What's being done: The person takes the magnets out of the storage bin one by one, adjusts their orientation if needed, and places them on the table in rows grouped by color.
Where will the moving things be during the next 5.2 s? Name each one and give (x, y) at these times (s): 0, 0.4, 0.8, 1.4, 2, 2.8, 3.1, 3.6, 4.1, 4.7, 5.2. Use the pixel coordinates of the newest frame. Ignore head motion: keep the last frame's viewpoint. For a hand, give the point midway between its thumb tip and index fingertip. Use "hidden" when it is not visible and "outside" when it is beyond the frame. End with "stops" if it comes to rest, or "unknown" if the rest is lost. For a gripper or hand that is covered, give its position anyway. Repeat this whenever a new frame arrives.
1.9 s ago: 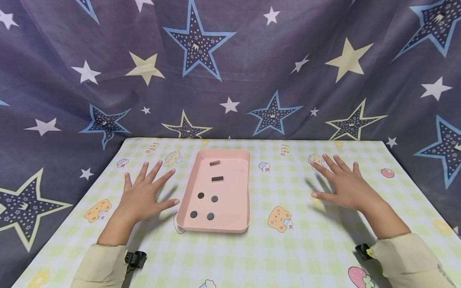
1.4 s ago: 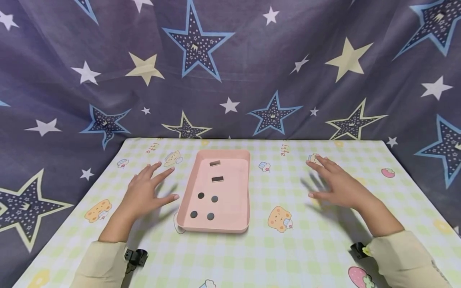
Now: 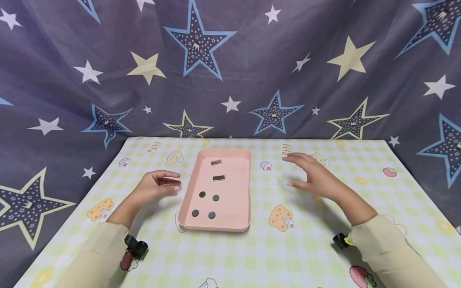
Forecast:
left hand: (175, 182) (179, 182) (184, 178) stops
right hand: (279, 171) (271, 170) (262, 169) (249, 168) (237, 166) (223, 165) (219, 162) (213, 161) (210, 158) (211, 161) (211, 171)

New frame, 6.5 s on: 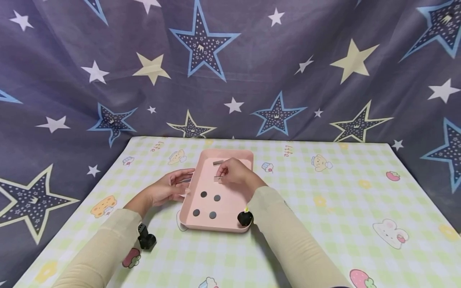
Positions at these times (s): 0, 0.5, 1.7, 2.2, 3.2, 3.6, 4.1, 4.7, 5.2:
rectangular silver magnet: (218, 178) (214, 168) (226, 158) (235, 159) (261, 162) (270, 166) (278, 170) (281, 175) (282, 176)
right hand: (213, 179) (211, 170) (220, 156) (228, 158) (253, 161) (262, 163) (271, 167) (274, 173) (274, 175)

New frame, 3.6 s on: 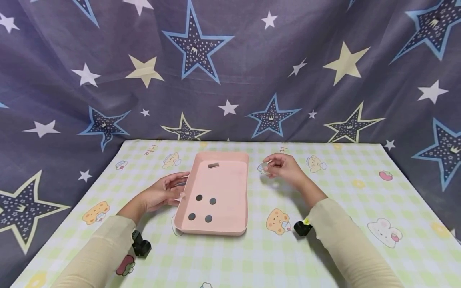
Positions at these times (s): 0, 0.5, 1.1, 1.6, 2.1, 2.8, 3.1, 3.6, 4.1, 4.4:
rectangular silver magnet: (266, 168) (274, 172) (277, 177) stops
right hand: (258, 165) (267, 169) (270, 175) (270, 177) (270, 175) (265, 165) (257, 163) (242, 161) (230, 158) (224, 157)

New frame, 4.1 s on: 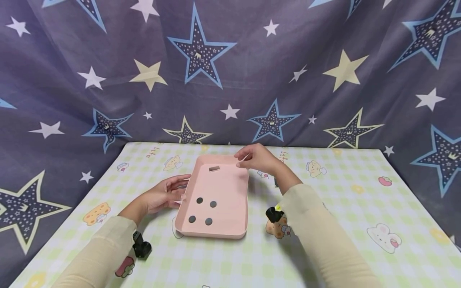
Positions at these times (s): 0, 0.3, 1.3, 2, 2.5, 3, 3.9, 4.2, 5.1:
rectangular silver magnet: (214, 168) (214, 168) (214, 168) (214, 169) (215, 170) (215, 174) (214, 180) (213, 180) (212, 170)
right hand: (230, 161) (225, 160) (213, 164) (210, 170) (211, 173) (213, 173) (210, 179) (210, 180) (210, 169)

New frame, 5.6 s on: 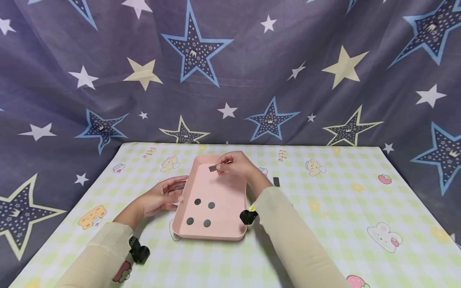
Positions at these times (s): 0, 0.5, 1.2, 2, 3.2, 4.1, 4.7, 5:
rectangular silver magnet: (213, 168) (219, 170) (238, 168) (254, 172) (288, 172) (302, 177) (306, 180) (306, 182)
right hand: (211, 166) (216, 166) (229, 161) (246, 166) (279, 166) (293, 171) (298, 175) (298, 177)

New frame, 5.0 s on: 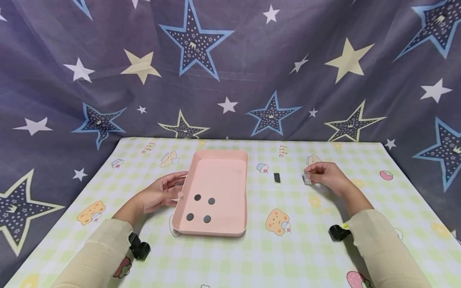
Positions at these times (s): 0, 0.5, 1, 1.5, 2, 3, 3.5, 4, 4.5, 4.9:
right hand: (299, 173) (299, 175) (300, 175) (300, 175) (298, 172) (276, 170) (260, 172) (245, 175) (232, 179) (223, 182)

